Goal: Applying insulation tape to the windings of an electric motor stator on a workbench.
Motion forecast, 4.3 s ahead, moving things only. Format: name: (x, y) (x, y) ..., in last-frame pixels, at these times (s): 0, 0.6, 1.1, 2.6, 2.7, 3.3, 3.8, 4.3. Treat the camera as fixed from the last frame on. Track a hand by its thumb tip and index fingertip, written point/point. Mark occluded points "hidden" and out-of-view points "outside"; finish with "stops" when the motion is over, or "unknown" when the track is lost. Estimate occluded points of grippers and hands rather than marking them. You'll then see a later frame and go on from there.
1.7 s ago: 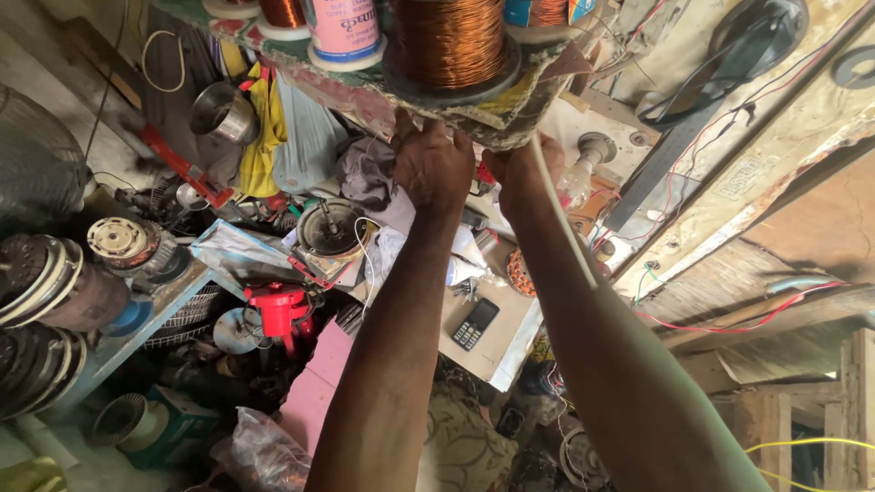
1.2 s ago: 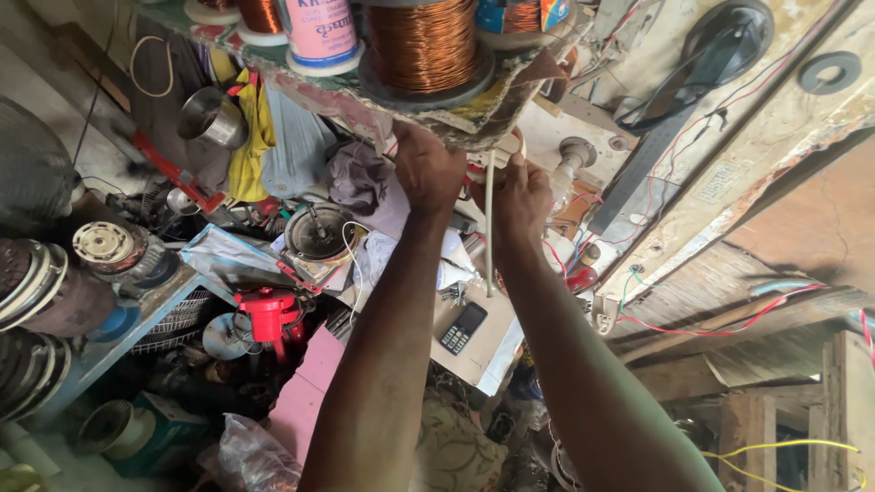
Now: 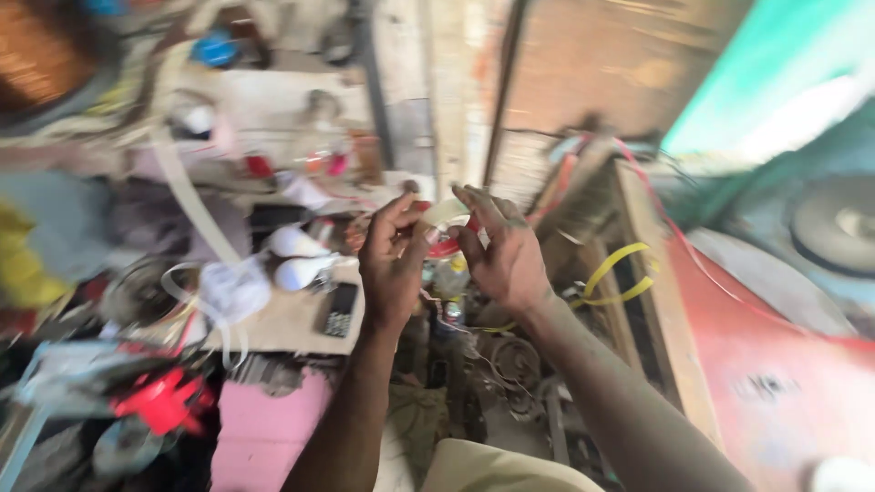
roll of masking tape with red core: (444, 225) (733, 324) outside outside outside outside outside outside
left hand: (429, 231)/(411, 197) (719, 323)/(768, 294) outside outside outside outside outside outside
right hand: (457, 232)/(461, 188) (731, 339)/(762, 294) outside outside outside outside outside outside

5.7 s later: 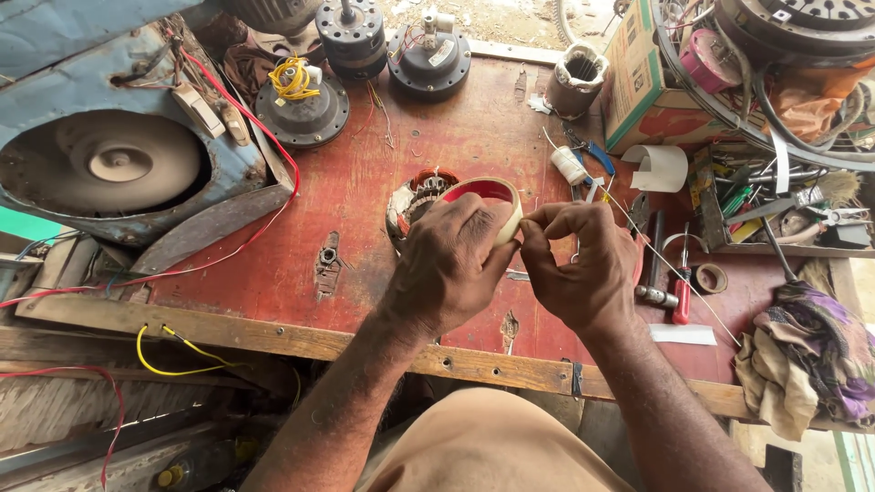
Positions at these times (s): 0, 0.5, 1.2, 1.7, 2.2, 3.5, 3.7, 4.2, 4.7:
roll of masking tape with red core: (481, 208) (485, 214) (482, 245) (469, 258) (481, 226) (430, 170) (412, 158) (411, 163) (410, 165)
short strip of masking tape: hidden hidden hidden hidden hidden (481, 177) (471, 163) (463, 185) (457, 181)
left hand: (518, 245)/(509, 208) (518, 247)/(510, 204) (503, 237)/(496, 213) (503, 197)/(507, 195) (496, 253)/(480, 253) (443, 190)/(444, 181) (441, 177)/(439, 163) (443, 184)/(437, 176) (446, 185)/(436, 185)
right hand: (526, 222)/(556, 222) (530, 225)/(564, 213) (535, 233)/(556, 216) (523, 234)/(536, 231) (516, 200)/(527, 192) (505, 171)/(490, 144) (483, 177)/(475, 138) (471, 198)/(467, 164) (464, 177)/(462, 178)

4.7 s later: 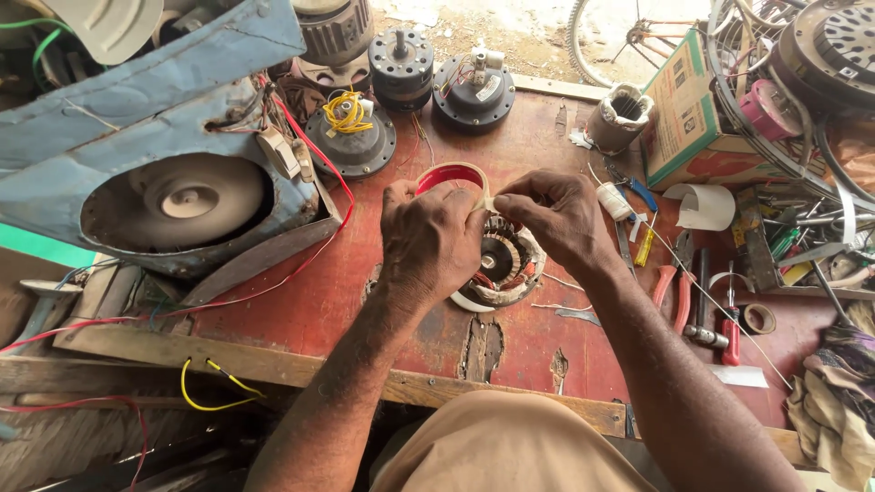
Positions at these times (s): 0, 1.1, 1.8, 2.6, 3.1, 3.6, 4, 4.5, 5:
roll of masking tape with red core: (453, 189) (422, 172) (385, 224) stops
short strip of masking tape: (494, 205) (508, 199) (509, 215) (515, 198) (519, 200) (524, 204) hidden hidden hidden
left hand: (484, 209)/(474, 209) (446, 212)/(444, 218) (500, 211)/(480, 171) (501, 184)/(491, 150) (504, 185)/(496, 152) (520, 185)/(523, 194) (506, 206)/(503, 204) (511, 206)/(510, 202) (514, 217)/(514, 210)
right hand: (501, 202)/(498, 201) (514, 201)/(509, 194) (508, 242)/(499, 205) (531, 204)/(541, 188) (534, 207)/(541, 196) (525, 208)/(531, 211) (524, 211)/(529, 212) (524, 219)/(529, 221) (526, 227)/(528, 223)

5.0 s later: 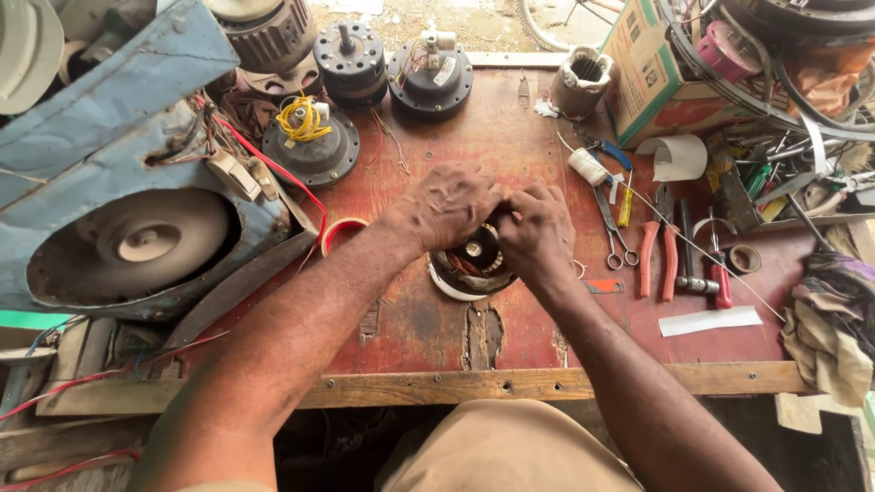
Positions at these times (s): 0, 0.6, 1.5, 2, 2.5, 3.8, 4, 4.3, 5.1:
roll of masking tape with red core: (346, 239) (346, 239) (346, 239) (346, 239) (346, 239) (432, 207) (456, 205) (468, 212) (463, 219)
ring-shaped motor stator with copper windings: (477, 250) (477, 250) (487, 236) (484, 224) (489, 225) (508, 277) stops
left hand: (488, 204)/(488, 197) (479, 203)/(480, 201) (473, 195)/(468, 195) (455, 184)/(460, 179) (432, 161)/(449, 164) (433, 235)/(422, 229) (451, 222)/(443, 218) (481, 234)/(473, 208) (485, 235)/(473, 210)
right hand: (504, 211)/(506, 207) (498, 215)/(507, 211) (506, 214)/(508, 203) (506, 207)/(504, 185) (510, 203)/(505, 190) (486, 234)/(479, 201) (484, 239)/(487, 203) (494, 224)/(502, 198) (502, 210)/(511, 186)

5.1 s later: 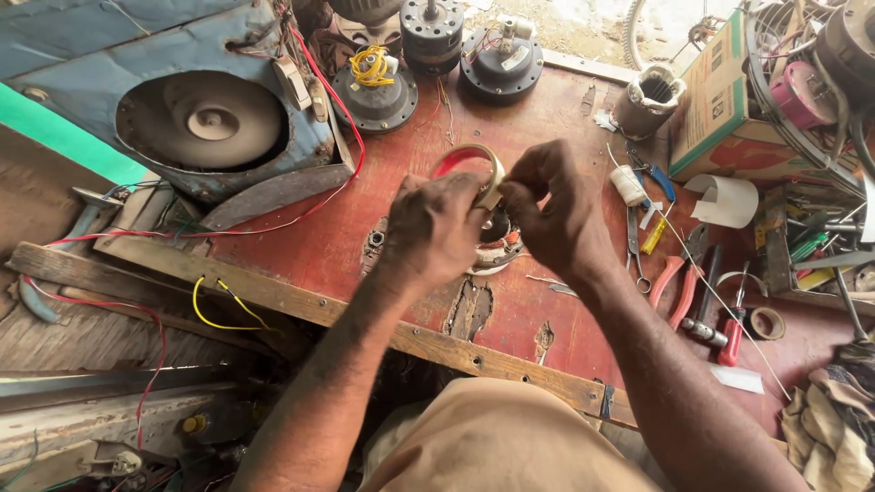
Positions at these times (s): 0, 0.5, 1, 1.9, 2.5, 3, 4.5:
roll of masking tape with red core: (468, 176) (450, 174) (446, 195) (375, 206) (354, 232) stops
short strip of masking tape: hidden (501, 188) (497, 203) (517, 192) (508, 204) (509, 205) (516, 196)
left hand: (483, 203)/(480, 176) (485, 192)/(480, 170) (491, 212)/(484, 207) (430, 206)/(422, 204) (489, 207)/(475, 166) (489, 191)/(489, 187) (499, 188)/(479, 156)
right hand: (507, 186)/(524, 165) (520, 189)/(520, 159) (500, 201)/(504, 188) (522, 209)/(512, 190) (516, 223)/(501, 200) (527, 208)/(517, 169) (528, 169)/(525, 131)

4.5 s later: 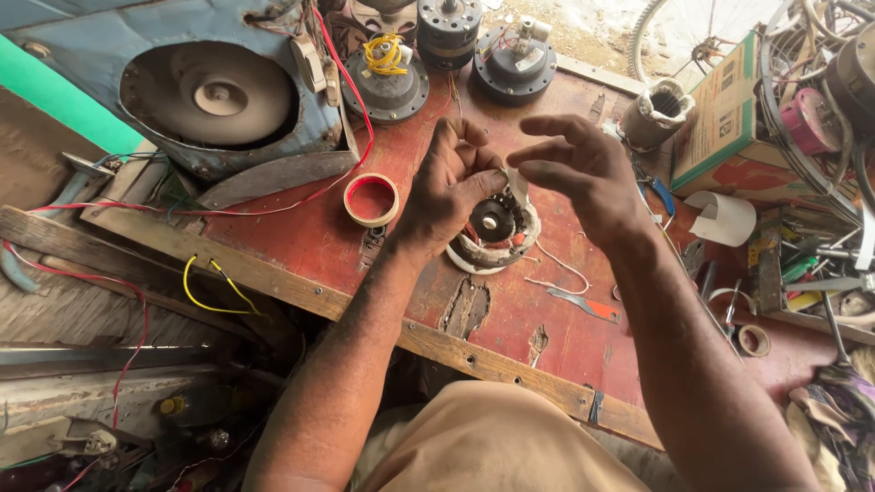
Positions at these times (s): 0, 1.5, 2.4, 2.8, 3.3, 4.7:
left hand: (498, 176)/(480, 143) (506, 196)/(497, 187) (494, 180)/(483, 180) (492, 184)/(481, 186) (494, 193)/(484, 195) (503, 193)/(496, 186)
right hand: (531, 157)/(526, 121) (518, 195)/(524, 174) (518, 171)/(528, 161) (516, 172)/(529, 168) (520, 175)/(530, 170) (517, 190)/(520, 190)

